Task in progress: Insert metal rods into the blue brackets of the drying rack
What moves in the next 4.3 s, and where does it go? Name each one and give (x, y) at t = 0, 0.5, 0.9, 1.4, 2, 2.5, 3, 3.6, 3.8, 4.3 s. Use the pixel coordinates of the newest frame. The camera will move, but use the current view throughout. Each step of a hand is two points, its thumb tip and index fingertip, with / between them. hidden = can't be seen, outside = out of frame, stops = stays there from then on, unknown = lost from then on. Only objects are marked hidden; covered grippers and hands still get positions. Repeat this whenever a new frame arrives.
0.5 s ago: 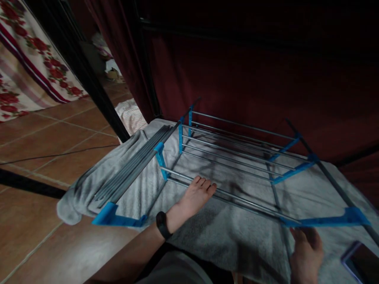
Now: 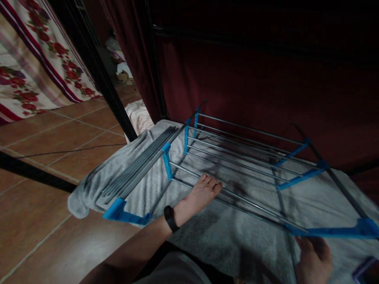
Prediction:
left hand: (211, 188)/(220, 185) (211, 188)/(221, 185) (181, 180)/(177, 175) (174, 166)/(172, 161) (173, 170)/(172, 163) (174, 172)/(172, 170) (173, 173)/(172, 168) stops

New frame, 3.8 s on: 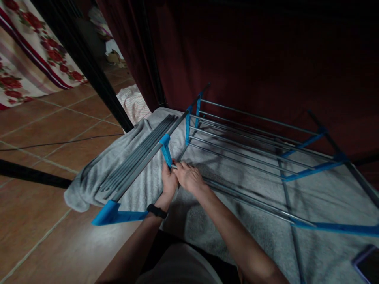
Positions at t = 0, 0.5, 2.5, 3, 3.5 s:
right hand: (175, 170)/(175, 168) (174, 168)/(172, 167) (207, 184)/(206, 182) (207, 183)/(206, 183) (324, 244)/(330, 238)

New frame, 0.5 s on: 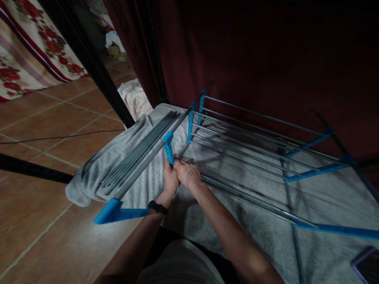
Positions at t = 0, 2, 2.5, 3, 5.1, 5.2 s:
gray metal rod: (234, 189) (234, 189) (236, 188) (238, 195) stops
right hand: (176, 166)/(174, 164) (209, 182)/(208, 180) (209, 182)/(208, 181) (326, 244)/(331, 238) unknown

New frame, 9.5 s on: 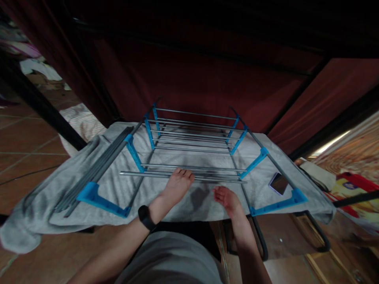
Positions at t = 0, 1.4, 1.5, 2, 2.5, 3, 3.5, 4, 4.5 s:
gray metal rod: (182, 177) (189, 167) (188, 170) (184, 175) (185, 175) (193, 179) (198, 181) (193, 180) (186, 178)
left hand: (186, 180)/(190, 181) (170, 174)/(175, 171) (169, 175)/(172, 172) (168, 180)/(168, 179) (168, 181)/(166, 178) (170, 178)/(174, 177) (164, 179)/(167, 180) (161, 179)/(167, 177) (165, 181)/(163, 181)
right hand: (220, 186)/(218, 189) (216, 153)/(217, 153) (222, 156)/(225, 156) (245, 167)/(246, 169) (249, 168)/(248, 170) (251, 177)/(252, 180) (249, 185)/(249, 183) (246, 184)/(247, 185) (248, 178)/(249, 182)

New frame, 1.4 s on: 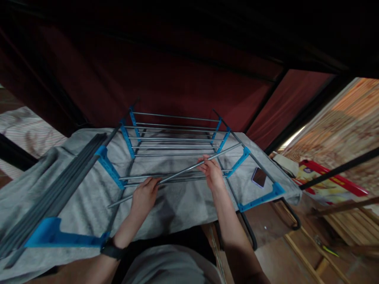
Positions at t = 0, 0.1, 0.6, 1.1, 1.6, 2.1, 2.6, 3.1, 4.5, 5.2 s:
gray metal rod: (178, 174) (176, 178) (172, 184) (174, 184) (182, 187) (187, 187) (182, 187) (175, 187) (179, 193) (185, 193)
left hand: (156, 185)/(162, 180) (155, 187)/(159, 183) (154, 193)/(154, 191) (155, 193)/(152, 190) (157, 190)/(161, 188) (150, 191)/(154, 192) (147, 192)/(154, 189) (151, 193)/(149, 193) (152, 203)/(152, 202) (139, 198)/(136, 192)
right hand: (204, 158)/(205, 157) (210, 160)/(212, 159) (231, 167)/(233, 169) (235, 168)/(234, 170) (237, 176)/(238, 178) (235, 183)/(235, 181) (233, 183)/(234, 183) (235, 177)/(236, 181) (242, 176)/(239, 176) unknown

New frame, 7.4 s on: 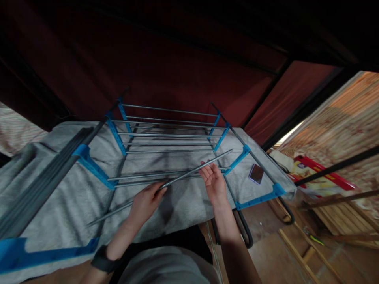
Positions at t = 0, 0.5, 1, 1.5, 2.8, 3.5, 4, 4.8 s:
gray metal rod: (168, 184) (165, 194) (162, 195) (171, 194) (179, 192) (175, 197) (168, 193) (165, 193)
left hand: (165, 188)/(166, 186) (163, 197)/(162, 196) (166, 196)/(164, 196) (158, 199)/(155, 198) (148, 201)/(144, 202) (141, 205)/(143, 203) (138, 200)/(138, 200) (157, 200)/(157, 196)
right hand: (214, 166)/(210, 163) (228, 171)/(226, 167) (228, 173)/(228, 175) (230, 176)/(233, 180) (234, 175)/(236, 180) (234, 179)/(235, 184) (218, 180)/(220, 179) (198, 184)/(200, 185)

